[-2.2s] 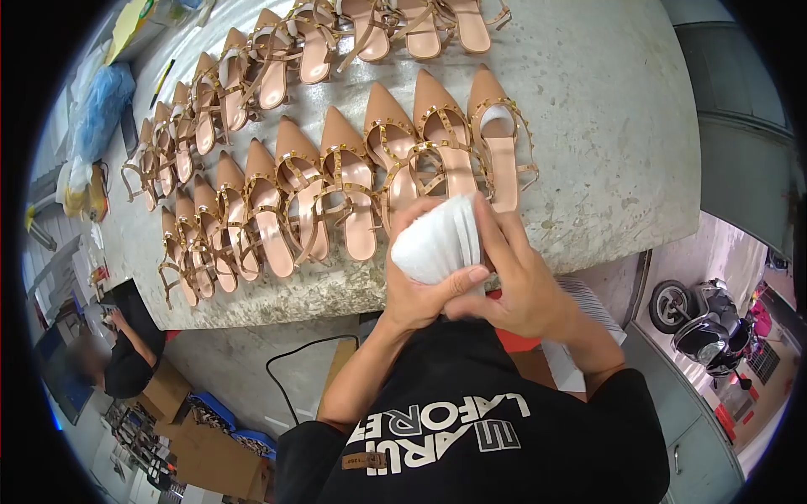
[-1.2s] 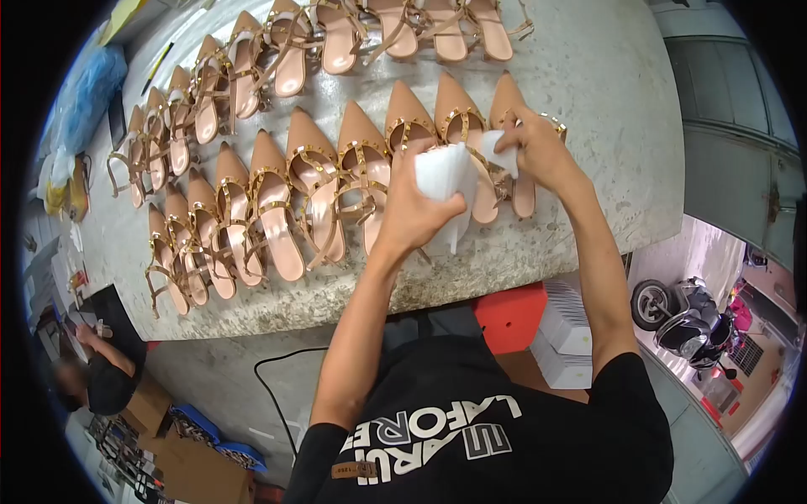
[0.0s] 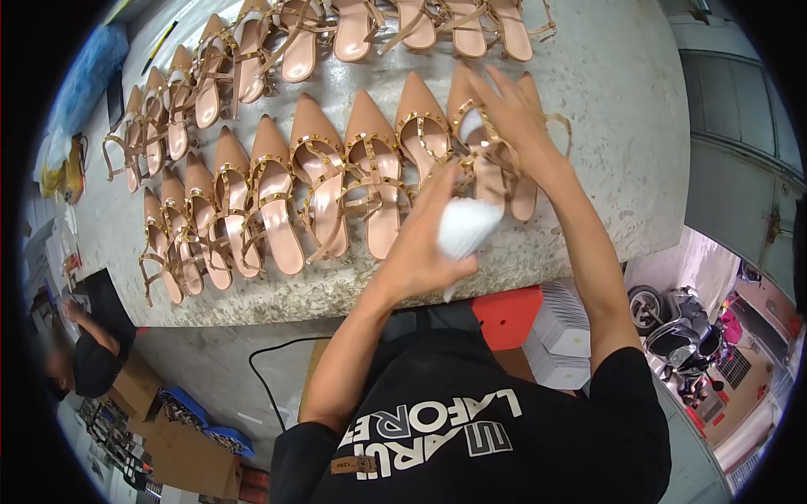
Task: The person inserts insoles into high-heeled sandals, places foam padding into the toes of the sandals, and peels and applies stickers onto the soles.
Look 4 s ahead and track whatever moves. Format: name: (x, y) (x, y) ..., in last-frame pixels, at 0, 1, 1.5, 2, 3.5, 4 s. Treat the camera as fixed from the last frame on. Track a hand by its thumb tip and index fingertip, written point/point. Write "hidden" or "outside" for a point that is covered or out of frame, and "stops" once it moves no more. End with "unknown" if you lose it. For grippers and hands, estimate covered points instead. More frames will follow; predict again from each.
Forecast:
stack of white foam pads: (468, 228) (429, 285) (418, 285) (421, 288) (397, 259) (335, 222)
white foam pad: hidden hidden hidden (488, 306) (396, 146) (396, 146)
tan studded sandal: (527, 157) (541, 145) (542, 146) (530, 145) stops
left hand: (469, 254)/(451, 166) (437, 303)/(414, 214) (434, 302)/(404, 225) (448, 303)/(425, 219) (401, 268)/(384, 200) (340, 222)/(322, 139)
right hand: (494, 103)/(480, 67) (542, 165)/(558, 158) (536, 169)/(543, 164) (505, 311)/(495, 279) (435, 132)/(419, 95) (494, 150)/(454, 91)

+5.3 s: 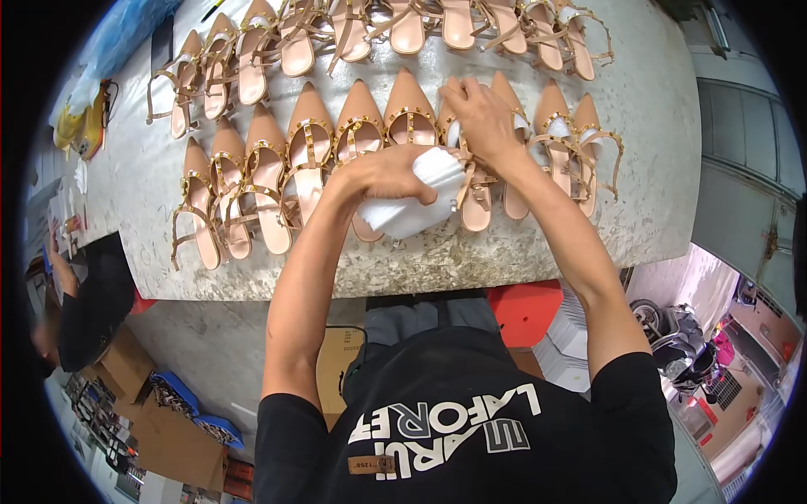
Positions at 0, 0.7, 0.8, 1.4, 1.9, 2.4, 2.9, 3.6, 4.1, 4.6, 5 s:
stack of white foam pads: (422, 193) (406, 250) (405, 233) (366, 185) (327, 226) (326, 189) (313, 209) (321, 211) (370, 257) (343, 296) (280, 210)
white foam pad: hidden (453, 252) (471, 227) (410, 133) (414, 124) stops
white foam pad: hidden hidden hidden hidden hidden (400, 80) (336, 145) (351, 139) (360, 136) stops
left hand: (426, 206)/(443, 173) (433, 240)/(412, 201) (428, 231)/(409, 180) (358, 178)/(375, 155) (334, 226)/(324, 168) (335, 192)/(331, 149) (313, 205)/(338, 169) (325, 212)/(342, 177) (385, 258)/(363, 206) (346, 288)/(329, 245) (283, 186)/(303, 177)
right hand: (466, 116)/(445, 87) (449, 281)/(450, 212) (496, 238)/(482, 195) (427, 124)/(410, 106) (410, 128)/(392, 90) (417, 119)/(384, 95) (348, 108)/(328, 104) (357, 123)/(340, 113) (419, 120)/(419, 83) (370, 307)/(355, 252) (306, 134)/(272, 132)

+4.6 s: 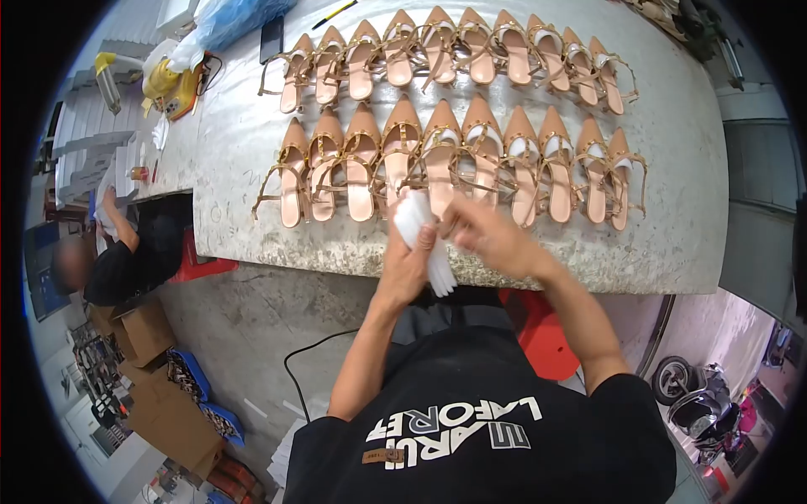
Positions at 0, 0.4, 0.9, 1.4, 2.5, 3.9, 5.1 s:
stack of white foam pads: (422, 237) (375, 177) (356, 179) (360, 184) (332, 192) (289, 219) hidden
white foam pad: hidden (399, 114) (397, 145) hidden (404, 135) stops
white foam pad: hidden hidden hidden hidden hidden (308, 200) (317, 148)
left hand: (430, 222)/(417, 200) (384, 156)/(397, 158) (353, 156)/(370, 150) (362, 170)/(379, 158) (338, 165)/(341, 167) (267, 173)/(284, 163) (307, 168)/(315, 171)
right hand: (448, 233)/(442, 196) (415, 116)/(392, 108) (404, 148)/(390, 145) (399, 125)/(390, 118) (361, 143)/(348, 137) (313, 209)/(306, 186) (325, 132)/(315, 116)

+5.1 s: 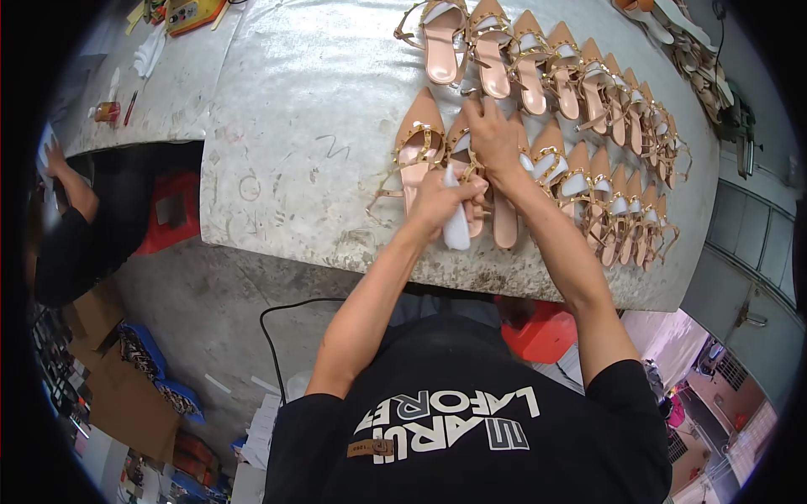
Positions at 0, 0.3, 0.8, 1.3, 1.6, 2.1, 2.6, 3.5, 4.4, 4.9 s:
white foam pad: (454, 214) (423, 252) (501, 129) (413, 142) (409, 143) (423, 138) (423, 138) (423, 138) (423, 138) hidden
yellow sticker sheet: hidden hidden hidden hidden hidden hidden outside outside hidden (671, 297)
left hand: (483, 182)/(482, 185) (413, 202)/(423, 204) (404, 170)/(406, 151) (403, 169)/(399, 143) (412, 172)/(407, 152) (420, 177)/(415, 146) (474, 213)/(475, 200) (323, 338)/(333, 340) (210, 318)/(208, 320) (557, 408)/(578, 260)
right hand: (475, 128)/(467, 102) (490, 234)/(494, 164) (521, 154)/(502, 132) (433, 158)/(418, 143) (428, 129)/(416, 117) (475, 153)/(469, 118) (483, 140)/(474, 112) (513, 159)/(516, 144) unknown

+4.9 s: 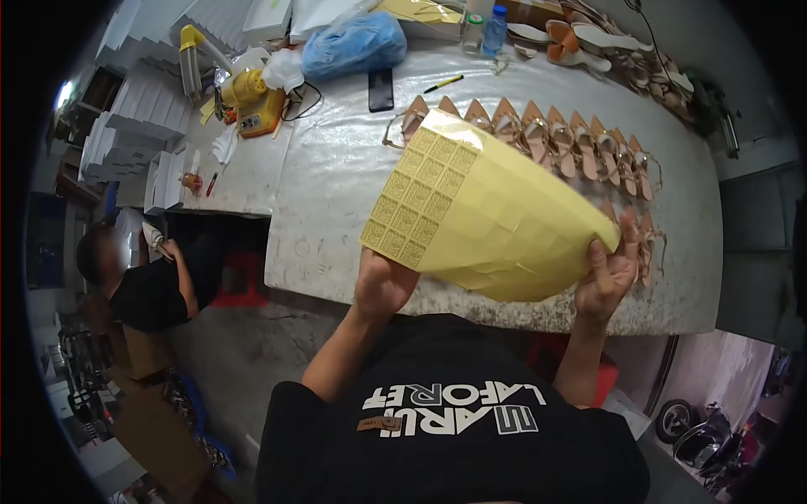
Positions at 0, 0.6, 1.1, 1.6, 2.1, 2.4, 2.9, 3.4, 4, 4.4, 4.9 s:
yellow sticker sheet: (485, 212) (513, 302) (424, 415) (394, 431) (409, 435) (400, 437) (406, 424) (408, 420) (400, 419) (397, 419) (391, 413)
small clear printed sticker: hidden hidden hidden hidden hidden hidden hidden (446, 340) (467, 357) (461, 334) (457, 343)
left hand: (392, 259)/(408, 206) (481, 278)/(480, 251) (445, 373)/(455, 350) (421, 379)/(430, 371) (437, 385)/(448, 376) (437, 387)/(449, 374) (417, 371)/(433, 375) (413, 353)/(435, 362) (417, 355)/(439, 358) (416, 364)/(438, 326) (416, 361)/(440, 342)
right hand: (594, 244)/(617, 213) (544, 321)/(556, 274) (475, 381)/(476, 374) (449, 371)/(429, 371) (458, 382)/(458, 375) (461, 376)/(456, 372) (443, 368)/(431, 363) (441, 387)/(427, 373) (441, 374)/(452, 378) (443, 374)/(448, 351) (441, 367)/(442, 360)

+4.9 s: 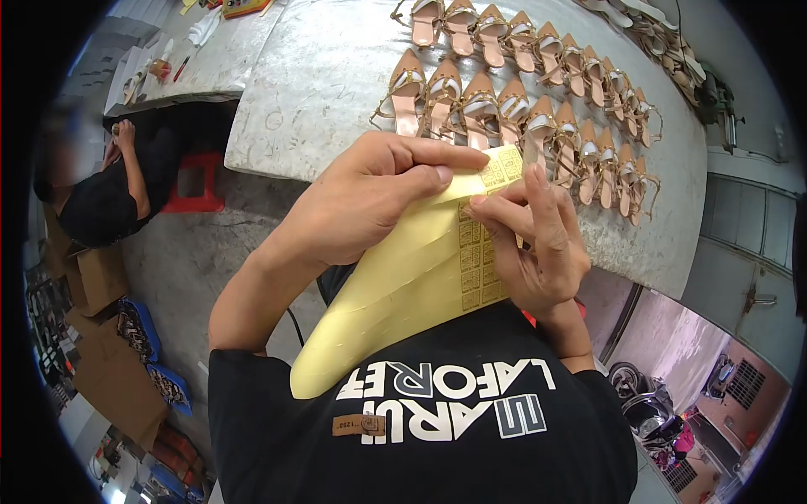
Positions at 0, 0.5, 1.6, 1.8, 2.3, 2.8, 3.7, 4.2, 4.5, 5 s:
yellow sticker sheet: (414, 267) (392, 263) (326, 257) (295, 262) (313, 266) (339, 91) (349, 80) (369, 81) stops
small clear printed sticker: (531, 151) (565, 160) (491, 162) (454, 167) hidden hidden (675, 255) (675, 271) (659, 271) (653, 250)
left hand: (459, 183)/(484, 170) (427, 190)/(455, 163) (347, 191)/(378, 168) (330, 195)/(359, 174) (323, 189)/(345, 176) (325, 60)/(293, 61) (369, 110)/(353, 88) (538, 151)/(506, 128) (538, 139)/(500, 127) (518, 130)/(501, 122)
right hand: (483, 207)/(528, 155) (470, 228)/(571, 157) (415, 247)/(418, 151) (392, 239)/(368, 179) (404, 219)/(395, 167) (426, 156)/(565, 44) (626, 260)/(670, 253) (637, 277)/(672, 271) (623, 283)/(656, 275) (619, 262)/(650, 250)

